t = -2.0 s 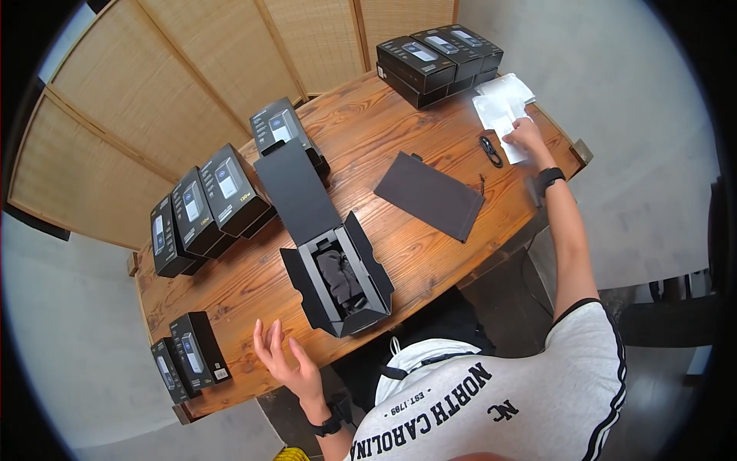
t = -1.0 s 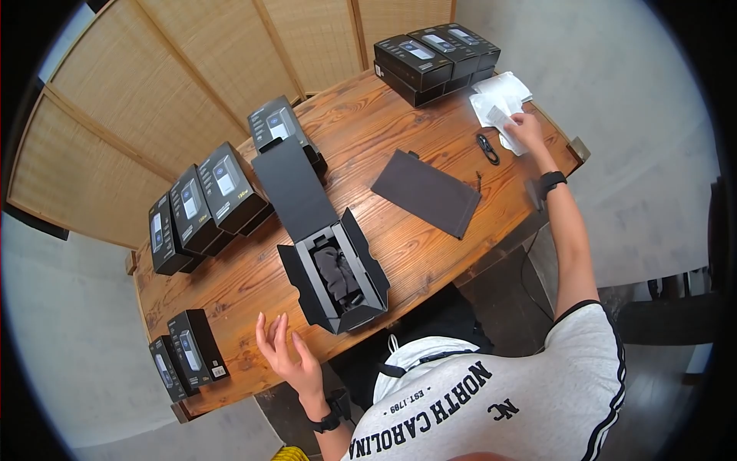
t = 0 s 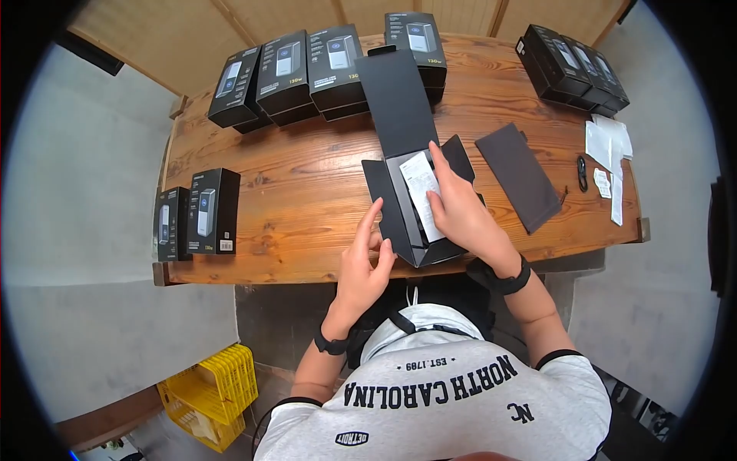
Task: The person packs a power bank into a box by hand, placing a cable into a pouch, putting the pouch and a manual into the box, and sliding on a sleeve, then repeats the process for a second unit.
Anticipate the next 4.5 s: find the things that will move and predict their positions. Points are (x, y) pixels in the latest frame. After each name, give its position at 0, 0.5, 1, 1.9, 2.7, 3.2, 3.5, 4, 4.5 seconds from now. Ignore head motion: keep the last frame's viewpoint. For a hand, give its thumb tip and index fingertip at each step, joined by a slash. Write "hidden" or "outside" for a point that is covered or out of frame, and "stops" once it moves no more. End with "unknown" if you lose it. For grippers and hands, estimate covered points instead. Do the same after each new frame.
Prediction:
black flip-lid inner box: (419, 205) (420, 208) (426, 203) (418, 202) (411, 189) (407, 184) (415, 188) (427, 200) (441, 215)
black printed box sleeve: (212, 211) (212, 211) (212, 211) (212, 211) (212, 211) (212, 211) (215, 205) (328, 226) (335, 226)
left hand: (384, 243)/(376, 201) (384, 243)/(384, 204) (427, 257)/(426, 213) (422, 264)/(421, 228) (401, 250)/(408, 231) (236, 214)/(189, 195) (230, 227)/(184, 204) (315, 269)/(304, 202) (318, 264)/(317, 200)
right hand: (431, 189)/(432, 142) (442, 225)/(429, 211) (457, 221)/(446, 203) (445, 239)/(425, 215) (435, 245)/(421, 229) (386, 237)/(381, 207) (423, 229)/(420, 178) (457, 242)/(459, 183) (479, 247)/(467, 200)

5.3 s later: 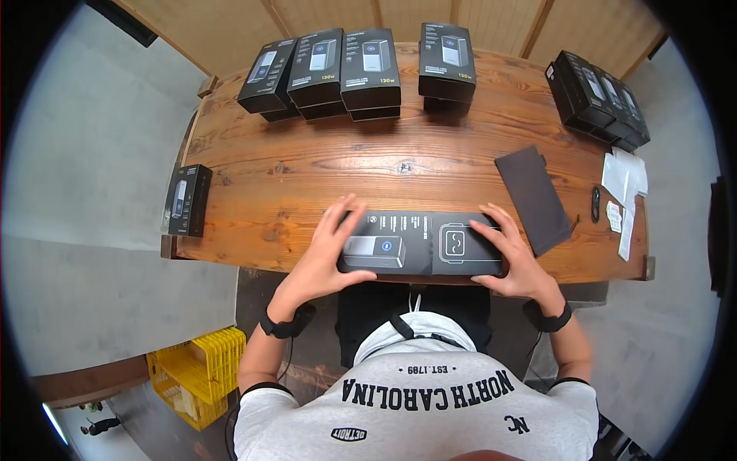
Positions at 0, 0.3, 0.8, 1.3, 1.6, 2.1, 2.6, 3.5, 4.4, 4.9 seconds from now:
black printed box sleeve: (383, 243) (388, 242) (415, 241) (500, 209) (552, 130) (509, 81) (507, 108) stops
black sleeved power bank box: (447, 58) (447, 58) (447, 58) (447, 58) (447, 58) (447, 58) (449, 59) (510, 64) stops
black flip-lid inner box: (446, 106) (446, 106) (446, 106) (446, 106) (446, 106) (446, 106) (446, 106) (446, 106) (447, 90) (453, 182)
left hand: (364, 266)/(362, 202) (355, 231)/(328, 198) (386, 227)/(360, 192) (333, 229)/(314, 197) (332, 231)/(314, 200) (335, 236)/(317, 205) (358, 230)/(342, 199) (373, 237)/(365, 209) (370, 237)/(366, 211) (398, 240)/(404, 220)
right hand: (479, 278)/(475, 225) (485, 243)/(495, 200) (448, 280)/(465, 202) (533, 255)/(545, 186) (567, 160)/(591, 132) (498, 94)/(534, 87) (447, 55)/(488, 43) (491, 59)/(518, 56) (428, 104)/(463, 74) (443, 222)/(472, 167)

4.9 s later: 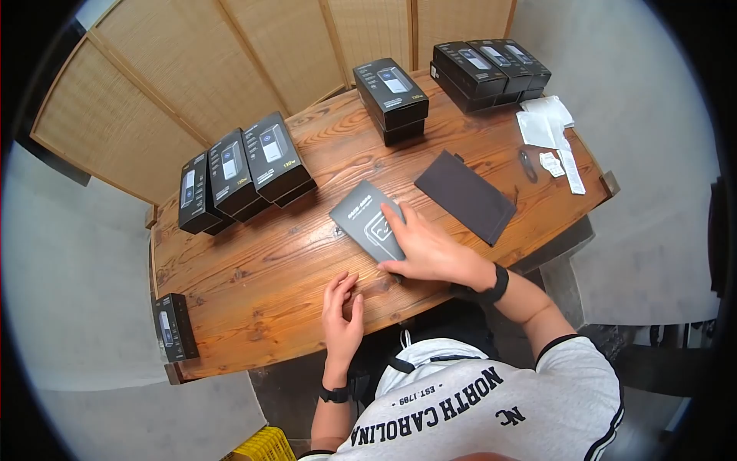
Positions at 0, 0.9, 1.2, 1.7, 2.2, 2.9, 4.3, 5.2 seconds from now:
black flip-lid inner box: (377, 227) (380, 255) (374, 255) (380, 255) (377, 262) (362, 257) stops
coiled black cable: (527, 165) (527, 165) (527, 165) (527, 165) (527, 165) (522, 162) (451, 191) (395, 286)
gray drawstring pouch: (465, 196) (465, 196) (465, 196) (465, 196) (465, 196) (465, 196) (408, 283) (390, 290)
left hand: (356, 296)/(353, 277) (394, 271)/(348, 234) (388, 272)/(342, 234) (390, 275)/(343, 233) (337, 294)/(327, 268) (332, 301)/(325, 278) (378, 282)/(379, 255) (367, 293)/(368, 268)
right hand: (385, 264)/(389, 204) (377, 235)/(367, 188) (378, 254)/(379, 205) (406, 229)/(398, 208) (412, 245)/(408, 223) (525, 167)/(523, 155) (454, 193)/(438, 184) (405, 283)/(397, 270)

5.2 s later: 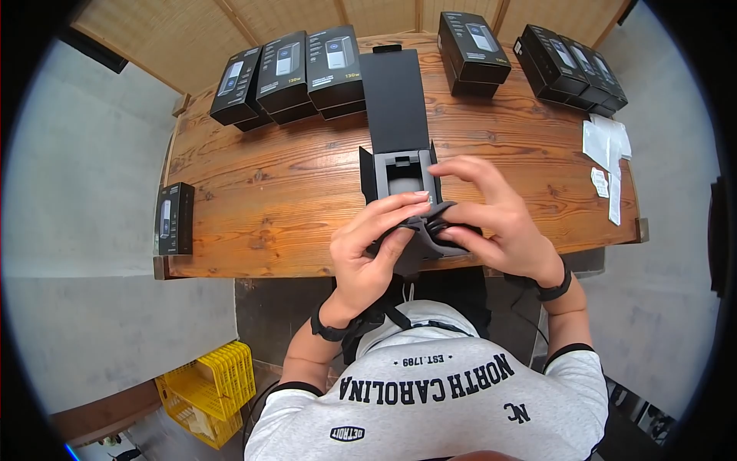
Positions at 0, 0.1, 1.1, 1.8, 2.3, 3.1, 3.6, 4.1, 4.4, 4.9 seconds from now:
black flip-lid inner box: (403, 182) (403, 182) (403, 182) (403, 182) (403, 182) (406, 201) (415, 203) stops
gray drawstring pouch: (417, 236) (419, 236) (435, 258) (480, 251) (417, 248) (405, 183) (409, 194) (410, 201) stops
white paper manual: hidden hidden hidden hidden hidden hidden (624, 196) (614, 197) (618, 194) (599, 189)
left hand: (409, 227)/(419, 201) (410, 232)/(421, 207) (420, 266)/(420, 255) (443, 294)/(446, 246) (385, 267)/(369, 256) (407, 230)/(413, 215) (398, 234)/(423, 217) (357, 223)/(375, 211) (351, 222)/(368, 209) (345, 222)/(360, 209)
right hand: (449, 231)/(447, 213) (447, 235)/(444, 219) (457, 267)/(439, 239) (494, 231)/(468, 209) (413, 204)/(399, 202) (423, 199)/(423, 193) (569, 166)/(572, 159) (610, 193)/(618, 197) (618, 189)/(623, 191) (597, 181)/(602, 178)

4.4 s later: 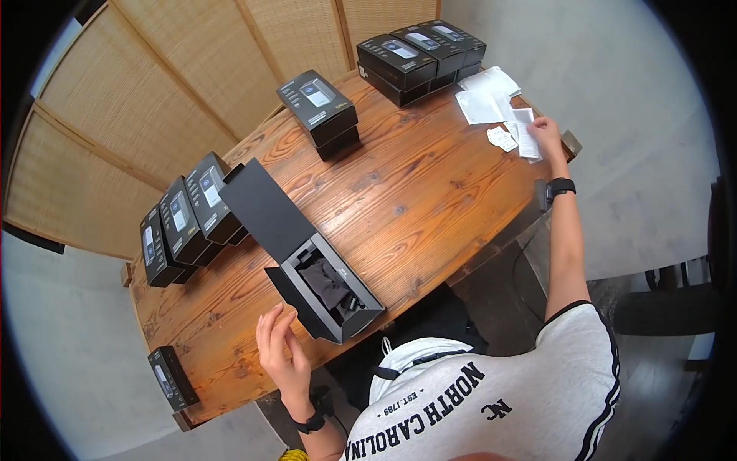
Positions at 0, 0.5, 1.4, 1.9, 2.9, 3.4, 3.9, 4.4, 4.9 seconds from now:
black flip-lid inner box: (329, 287) (329, 287) (329, 287) (327, 289) (331, 285) (336, 288) (328, 277) (327, 269) (323, 267)
white paper manual: (526, 133) (505, 144) (488, 132) (303, 290) (328, 289) (328, 289) hidden hidden hidden
left hand: (286, 331)/(290, 315) (281, 333)/(284, 319) (287, 334)/(289, 317) (304, 324)/(278, 302) (356, 327)/(330, 295) (366, 335)/(356, 304) (346, 328)/(328, 307) (336, 336)/(326, 318) (181, 369)/(145, 373)
right hand: (524, 128)/(530, 125) (499, 138)/(504, 130) (483, 123)/(484, 107) (302, 278)/(275, 230) (346, 285)/(332, 278) (316, 200)/(301, 204) (360, 318)/(334, 307) (363, 313)/(341, 307) (333, 333)/(317, 318)

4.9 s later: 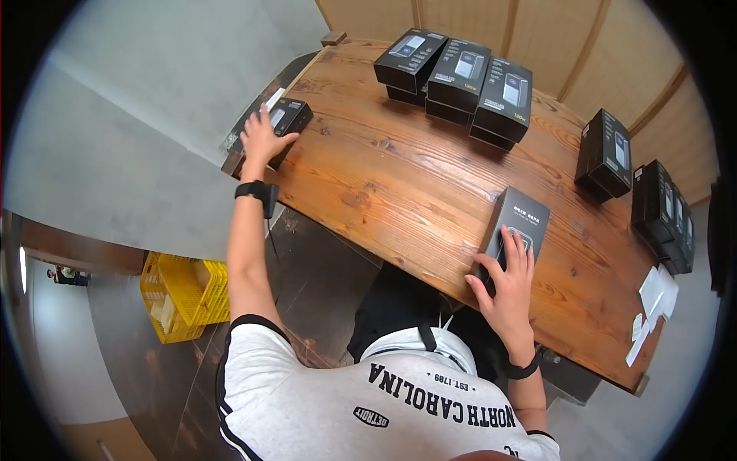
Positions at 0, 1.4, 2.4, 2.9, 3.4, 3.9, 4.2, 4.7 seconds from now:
black printed box sleeve: (591, 184) (591, 184) (591, 184) (591, 184) (591, 184) (591, 184) (567, 180) (562, 188)
black sleeved power bank box: (607, 151) (607, 151) (607, 151) (607, 151) (607, 151) (610, 153) (573, 135) (564, 139)
black flip-lid inner box: (515, 235) (521, 285) hidden hidden hidden hidden hidden hidden
black printed box sleeve: (283, 124) (456, 241) (524, 251) (540, 172) (543, 128) (543, 128) (543, 128) (536, 131)
left hand: (297, 137)/(263, 103) (422, 257)/(466, 202) (463, 234)/(455, 187) (444, 224)/(440, 182) (390, 126)/(382, 94) (365, 40)/(375, 55) (398, 48)/(408, 62) (392, 54)/(400, 68)
right hand: (473, 279)/(481, 257) (532, 319)/(543, 272) (518, 306)/(551, 258) (538, 193)/(564, 177) (552, 160)/(561, 139) (624, 155)/(612, 157) (594, 140)/(580, 144) (588, 140)/(574, 144)

